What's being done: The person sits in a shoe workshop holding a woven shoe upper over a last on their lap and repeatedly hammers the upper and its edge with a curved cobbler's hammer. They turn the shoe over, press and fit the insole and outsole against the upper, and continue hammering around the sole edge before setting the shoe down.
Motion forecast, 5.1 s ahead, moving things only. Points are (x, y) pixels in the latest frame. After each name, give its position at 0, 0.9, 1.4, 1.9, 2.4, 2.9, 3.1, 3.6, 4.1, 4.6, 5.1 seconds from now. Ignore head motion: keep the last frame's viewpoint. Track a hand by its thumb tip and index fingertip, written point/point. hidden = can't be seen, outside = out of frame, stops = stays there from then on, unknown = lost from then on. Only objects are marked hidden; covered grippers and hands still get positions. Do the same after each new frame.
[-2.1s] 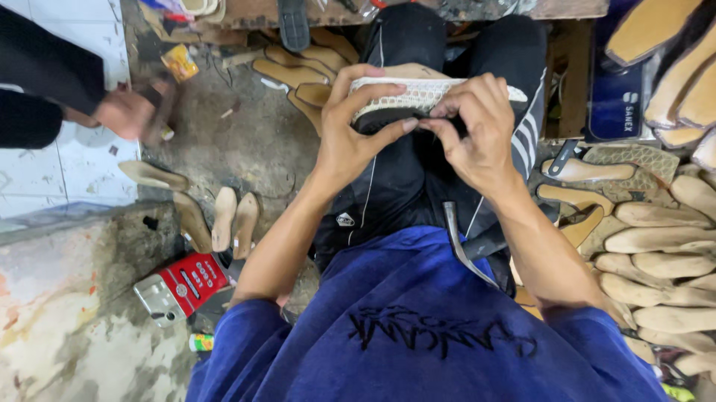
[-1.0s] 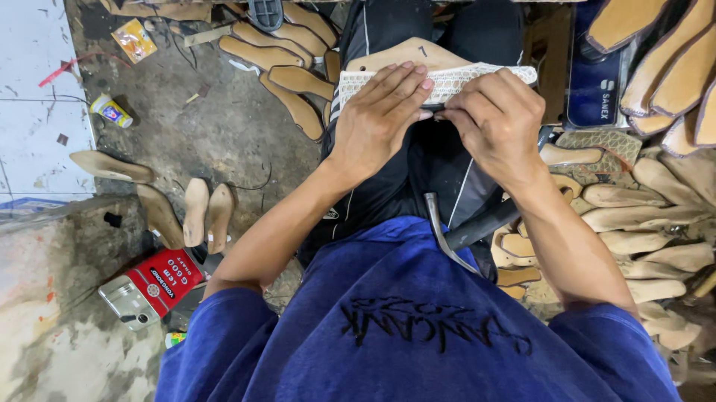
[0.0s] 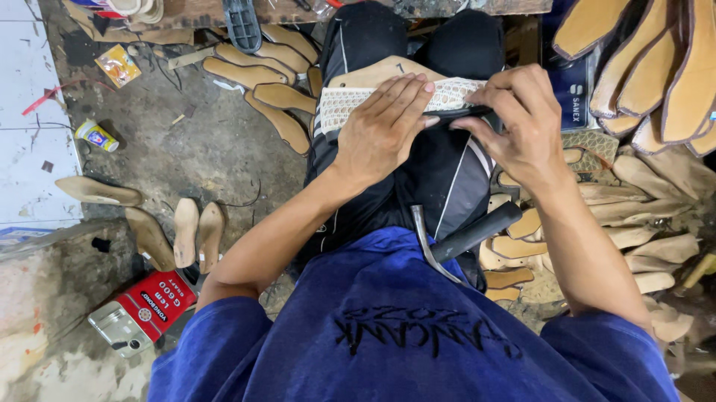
white woven shoe with black sole on a wooden last: (420, 97) (404, 103) (399, 109) (397, 107) (445, 87) (427, 108) (437, 110) (422, 111) (421, 111) (411, 109) (411, 110)
left hand: (432, 121)/(430, 80) (459, 127)/(478, 87) (457, 128)/(468, 92) (461, 131)/(465, 93) (440, 120)/(430, 66) (409, 147)/(416, 86) (419, 156)/(430, 114) (405, 159)/(405, 116) (404, 157)/(404, 124) (388, 161)/(392, 119) (390, 153)/(392, 122)
right hand: (462, 126)/(479, 104) (472, 123)/(491, 110) (465, 128)/(478, 94) (478, 123)/(480, 99) (441, 121)/(513, 31) (418, 139)/(429, 127) (430, 147)/(442, 143) (410, 149)/(430, 134) (406, 150)/(429, 140) (399, 155)/(406, 146) (417, 159)/(440, 128)

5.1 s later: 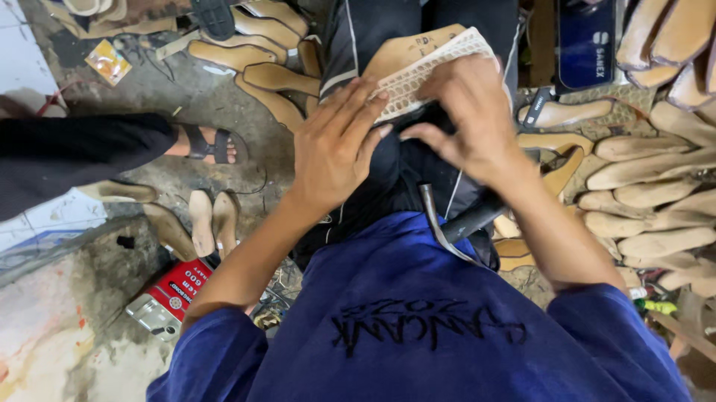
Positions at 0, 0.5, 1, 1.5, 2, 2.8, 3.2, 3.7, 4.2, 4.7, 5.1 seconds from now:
white woven shoe with black sole on a wooden last: (403, 80) (409, 83) (409, 74) (402, 70) (408, 65) (397, 71) (391, 74) (382, 71) (370, 63) (330, 83) (360, 83)
left hand: (385, 129)/(383, 95) (418, 117)/(408, 109) (430, 109)/(408, 106) (429, 102)/(407, 101) (413, 108)/(405, 85) (395, 112)/(383, 110) (392, 112)/(367, 69) (375, 112)/(369, 69) (323, 82)/(315, 54) outside outside
right hand: (413, 134)/(434, 98) (465, 117)/(470, 92) (475, 108)/(472, 87) (456, 107)/(450, 45) (449, 90)/(452, 33) (416, 98)/(428, 61) (409, 111)/(419, 74) (403, 106)/(413, 68) (423, 105)/(400, 33) (368, 198)/(368, 104) (426, 165)/(415, 128)

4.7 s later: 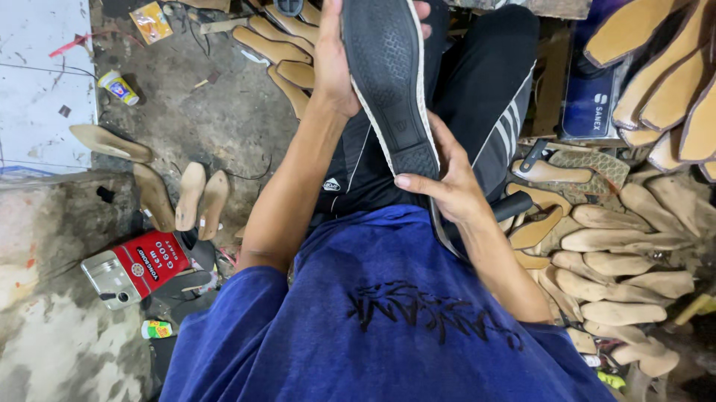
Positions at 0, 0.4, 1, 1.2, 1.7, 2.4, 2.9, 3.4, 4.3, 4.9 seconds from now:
white woven shoe with black sole on a wooden last: (392, 78) (410, 89) (392, 95) (387, 95) (421, 158) (418, 171) (428, 175) (431, 174) (434, 173) (434, 179)
curved cobbler's hammer with black handle: (459, 227) (459, 227) (476, 232) (529, 230) (532, 211) (496, 190) (513, 168) (515, 173) (508, 128) (533, 129)
left hand: outside outside/(444, 8) (355, 9)/(429, 17) (350, 11)/(414, 11) (443, 103)/(453, 80) (448, 71)/(463, 114) (457, 84)/(470, 130) (457, 81)/(470, 129) (458, 82)/(474, 131) (461, 90)/(474, 138)
right hand: (396, 183)/(412, 107) (450, 168)/(443, 140) (481, 250)/(473, 222) (501, 217)/(514, 213) (541, 192)/(515, 172) (474, 184)/(471, 172) (482, 179)/(475, 161) (493, 172)/(491, 162) (487, 138)/(485, 127) (492, 142)/(492, 131)

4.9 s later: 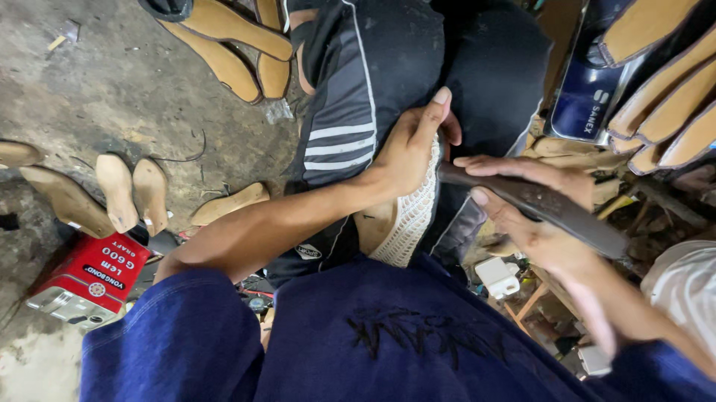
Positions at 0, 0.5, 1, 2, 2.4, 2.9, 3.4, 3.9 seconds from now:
white woven shoe with black sole on a wooden last: (407, 207) (409, 205) (412, 206) (477, 213) (447, 220) (442, 228) (428, 217) (416, 156)
curved cobbler's hammer with black handle: (528, 203) (521, 188) (519, 180) (521, 263) (544, 303) (535, 301) (562, 286) (492, 274)
left hand: (439, 95)/(452, 144) (438, 99)/(454, 144) (440, 102)/(456, 147) (558, 170)/(582, 158) (533, 231)/(524, 217) (519, 251)/(507, 244) (489, 246)/(497, 236) (420, 182)/(410, 139)
right hand: (477, 190)/(476, 170) (485, 178)/(480, 158) (494, 159)/(477, 145) (536, 266)/(541, 226) (522, 278)/(535, 251) (511, 279)/(519, 255) (512, 282)/(511, 255) (489, 277)/(481, 250)

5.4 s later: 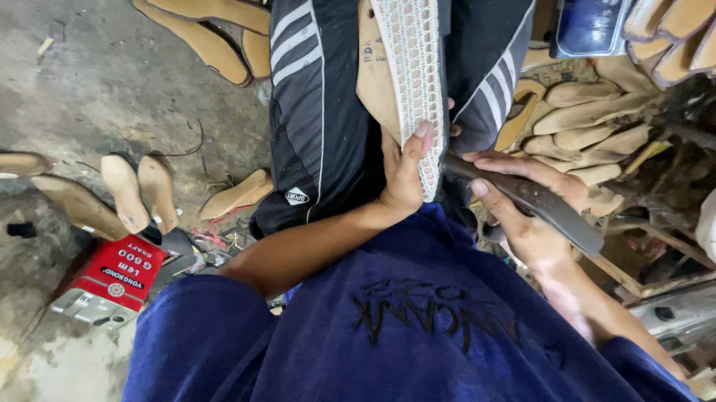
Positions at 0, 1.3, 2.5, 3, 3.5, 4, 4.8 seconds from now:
white woven shoe with black sole on a wooden last: (408, 84) (411, 80) (407, 82) (403, 119) stops
curved cobbler's hammer with black handle: (520, 195) (516, 131) (514, 85) (503, 134) (502, 133) (504, 123) (544, 73)
left hand: (423, 125)/(429, 91) (430, 138)/(429, 108) (429, 139)/(417, 99) (426, 48)/(417, 33) (416, 63)/(423, 42) (421, 75)/(427, 48) (423, 88)/(426, 61)
right hand: (474, 187)/(478, 167) (497, 94)/(487, 88) (506, 46)/(482, 35) (505, 119)/(489, 101) (479, 122)/(474, 105) (495, 118)/(484, 103) (500, 80)/(495, 63)

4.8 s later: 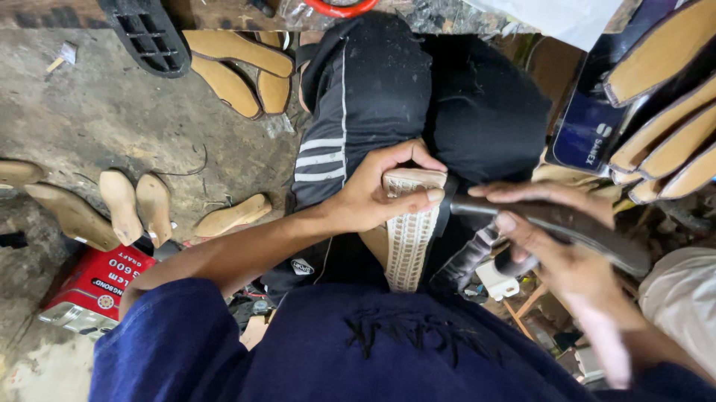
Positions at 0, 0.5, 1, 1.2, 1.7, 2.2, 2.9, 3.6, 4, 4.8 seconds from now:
white woven shoe with black sole on a wooden last: (409, 226) (407, 230) (408, 231) (398, 213) (458, 293) (451, 271) (407, 244) (400, 173) (404, 164) (400, 163)
curved cobbler's hammer with black handle: (539, 223) (518, 233) (540, 213) (532, 172) (547, 280) (505, 287) (490, 280) (486, 272) (479, 277) (500, 235)
left hand: (433, 200)/(438, 175) (427, 192)/(436, 177) (432, 194)/(433, 183) (424, 162)/(428, 154) (467, 280)/(469, 279) (458, 274)/(446, 279) (381, 250)/(373, 208) (399, 200)/(402, 178) (399, 200)/(391, 174) (397, 200)/(390, 174)
right hand: (502, 217)/(499, 199) (499, 227)/(495, 206) (500, 209)/(495, 192) (490, 178)/(484, 164) (558, 284)/(547, 255) (513, 295)/(517, 265) (492, 275)/(475, 256) (454, 263)/(451, 249) (459, 266)/(455, 254) (455, 242)/(452, 226)

